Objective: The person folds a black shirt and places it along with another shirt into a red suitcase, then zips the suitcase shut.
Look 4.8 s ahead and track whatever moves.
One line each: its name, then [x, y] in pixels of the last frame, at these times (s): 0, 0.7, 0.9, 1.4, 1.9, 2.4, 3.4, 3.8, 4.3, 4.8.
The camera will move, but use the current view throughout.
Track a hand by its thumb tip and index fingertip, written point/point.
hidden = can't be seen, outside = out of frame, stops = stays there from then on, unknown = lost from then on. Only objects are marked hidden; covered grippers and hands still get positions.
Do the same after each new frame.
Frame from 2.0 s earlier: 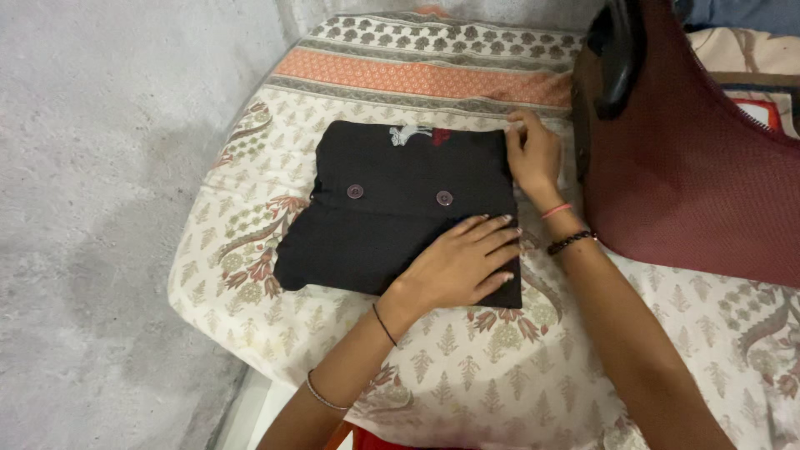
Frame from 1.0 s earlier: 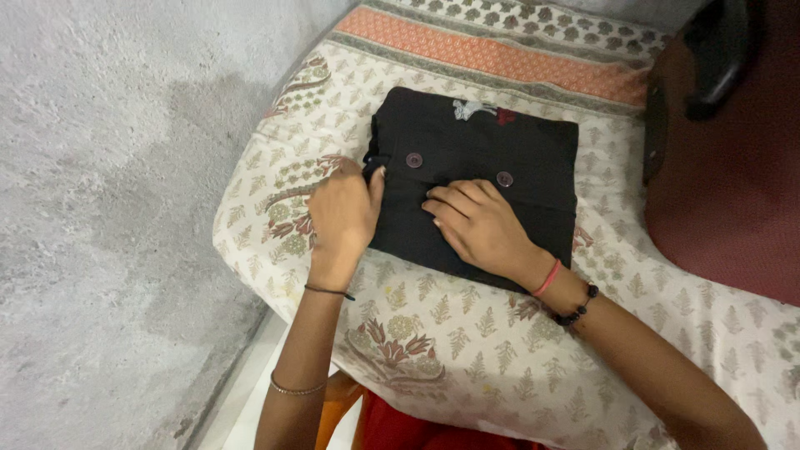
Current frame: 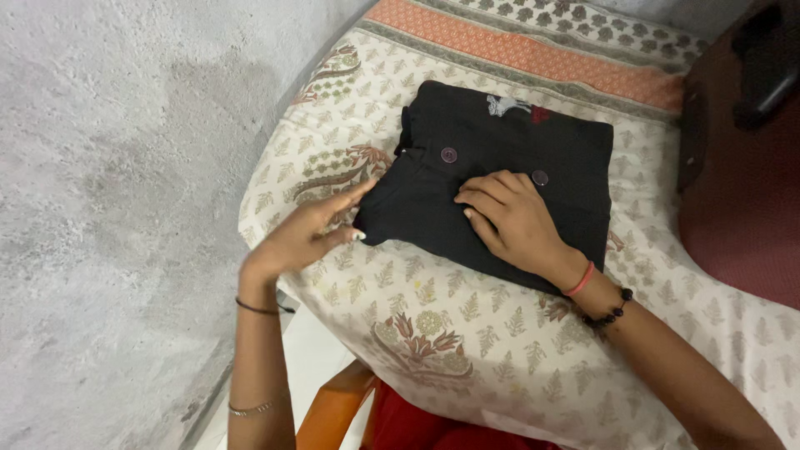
black buttoned shirt: [500, 185] [502, 184] [500, 184] [504, 186] [508, 192] [493, 191] [482, 188] stops
left hand: [366, 243]/[379, 179] [383, 220]/[378, 192] [371, 227]/[371, 203] [357, 193]/[355, 181] [421, 151]/[402, 171] [397, 148]/[384, 174] [443, 68]/[422, 80] [433, 62]/[413, 70] [416, 73]/[400, 88] [424, 62]/[415, 59]
right hand: [465, 214]/[459, 201] [468, 213]/[459, 199] [468, 217]/[457, 201] [433, 257]/[410, 227] [459, 172]/[450, 167] [392, 126]/[419, 121] [586, 110]/[592, 120] [588, 121]/[587, 125] [597, 123]/[616, 118] [589, 110]/[600, 94]

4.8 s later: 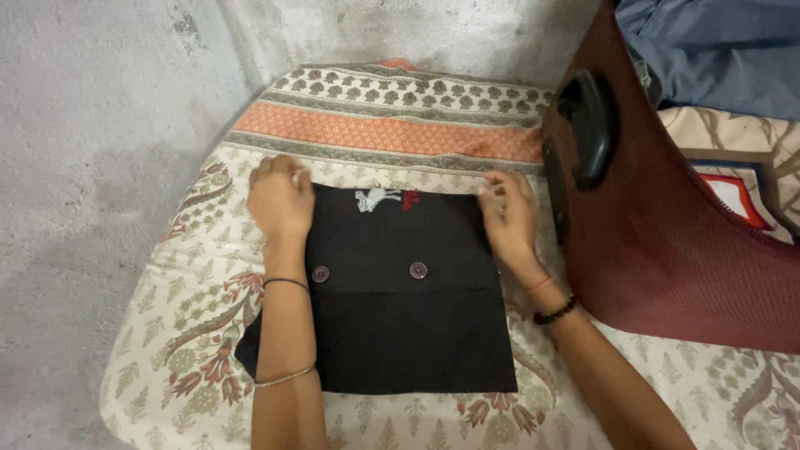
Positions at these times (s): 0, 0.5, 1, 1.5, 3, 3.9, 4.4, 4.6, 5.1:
black buttoned shirt: [389, 285] [396, 287] [384, 281] [385, 288] [392, 293] [390, 293] [379, 299] [377, 302] [367, 300]
left hand: [307, 171]/[299, 167] [330, 188]/[316, 177] [310, 213]/[280, 202] [320, 248]/[275, 274] [284, 222]/[269, 202] [269, 221]/[250, 217] [269, 221]/[260, 221] [266, 224]/[259, 221] [315, 270]/[317, 268]
right hand: [475, 191]/[481, 175] [421, 242]/[419, 212] [446, 229]/[450, 206] [467, 244]/[466, 240] [375, 211]/[373, 193] [376, 190]/[382, 180] [347, 358]/[323, 320] [371, 314]/[353, 282] [401, 276]/[397, 248]

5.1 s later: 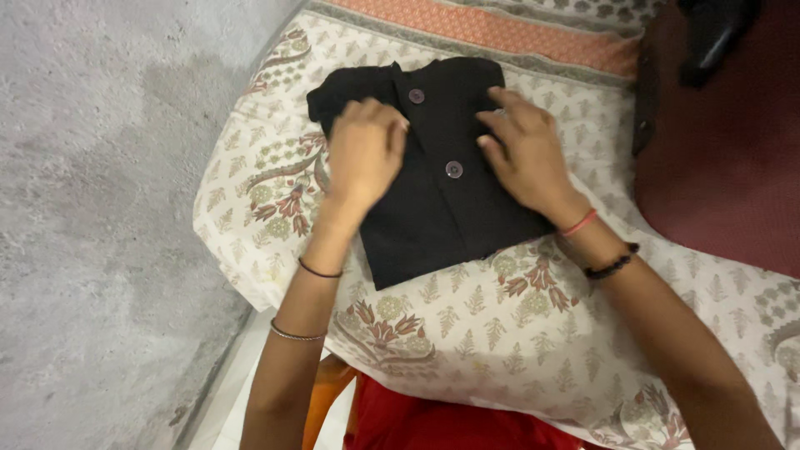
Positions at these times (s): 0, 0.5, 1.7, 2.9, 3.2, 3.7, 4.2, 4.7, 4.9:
black buttoned shirt: [441, 166] [439, 172] [445, 177] [449, 169] [453, 171] [449, 169] [445, 171] [448, 176] [451, 181]
left hand: [396, 127]/[398, 126] [405, 144]/[385, 104] [337, 116]/[318, 111] [382, 200]/[355, 170] [448, 224]/[440, 198] [446, 230]/[446, 203] [416, 184]/[418, 173] [336, 99]/[306, 96] [340, 100]/[318, 91]
right hand: [480, 145]/[480, 117] [471, 122]/[479, 82] [504, 103]/[508, 85] [535, 186]/[541, 152] [481, 244]/[478, 218] [457, 230]/[470, 217] [461, 203]/[456, 197] [491, 67]/[495, 66] [488, 68]/[492, 70]

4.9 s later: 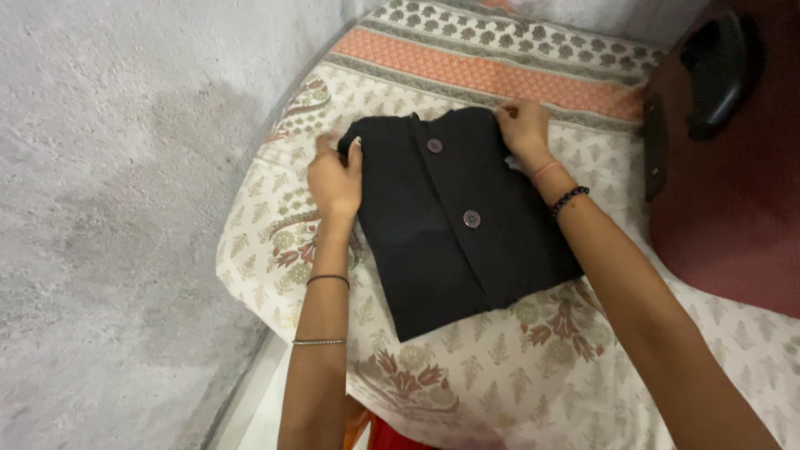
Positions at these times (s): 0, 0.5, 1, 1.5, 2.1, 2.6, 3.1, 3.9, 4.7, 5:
left hand: [355, 140]/[332, 132] [359, 141]/[358, 121] [391, 157]/[391, 130] [374, 168]/[332, 130] [369, 170]/[373, 167] [385, 182]/[365, 158] [375, 175]/[355, 147] [492, 186]/[482, 161] [496, 197]/[487, 164] [484, 189]/[480, 163]
right hand: [498, 105]/[502, 107] [479, 114]/[474, 107] [453, 131]/[447, 109] [511, 176]/[513, 147] [521, 183]/[529, 181] [535, 164]/[526, 175] [540, 185]/[533, 178] [538, 115]/[531, 123] [528, 111]/[528, 104] [505, 114]/[494, 98]

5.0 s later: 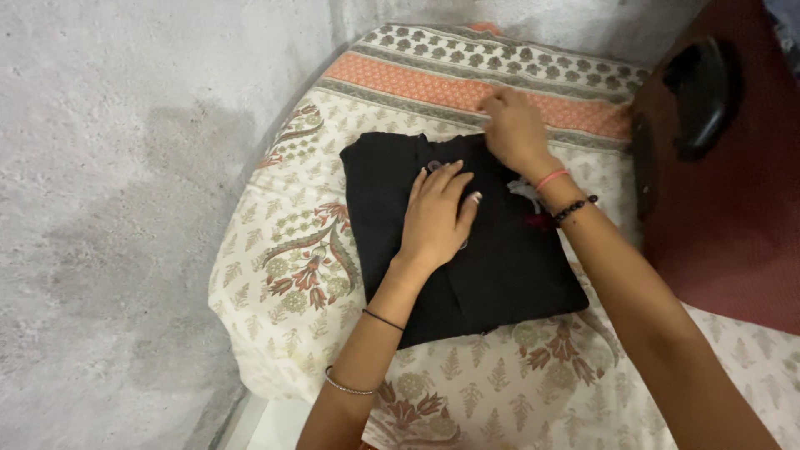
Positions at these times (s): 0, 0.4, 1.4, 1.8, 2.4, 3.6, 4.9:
black buttoned shirt: [460, 235] [452, 233] [466, 240] [460, 246] [459, 244] [442, 247] [438, 243]
left hand: [475, 199]/[470, 174] [371, 178]/[359, 157] [359, 156]/[352, 162] [357, 166]/[341, 156] [355, 156]/[349, 160] [405, 143]/[394, 143] [399, 137]/[380, 149]
right hand: [494, 126]/[483, 112] [371, 136]/[378, 133] [372, 140]/[378, 140] [367, 139]/[364, 126] [475, 138]/[490, 147] [513, 146]/[518, 154] [507, 154]/[521, 141]

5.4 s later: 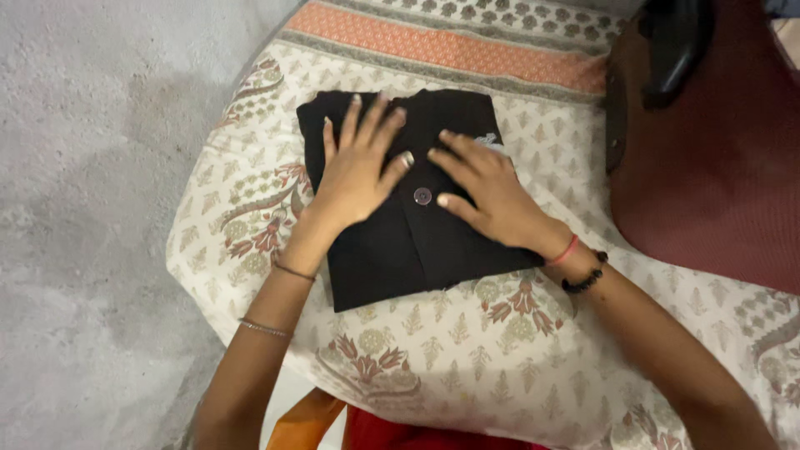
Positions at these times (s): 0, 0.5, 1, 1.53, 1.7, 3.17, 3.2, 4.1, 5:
black buttoned shirt: [415, 195] [415, 201] [419, 198] [411, 192] [408, 189] [399, 176] [399, 178] [405, 223] [346, 148]
left hand: [399, 157]/[390, 115] [396, 187]/[390, 148] [352, 152]/[329, 118] [312, 123]/[294, 104] [311, 118]/[294, 98] [300, 37]/[237, 21] [300, 44]/[236, 29] [341, 176]/[334, 188] [264, 155]/[214, 168]
right hand: [443, 203]/[435, 154] [448, 289]/[420, 247] [435, 199]/[414, 163] [419, 86]/[422, 88] [412, 81]/[418, 85] [517, 333]/[507, 306] [514, 331]/[507, 306] [472, 217]/[485, 222] [341, 98]/[313, 67]

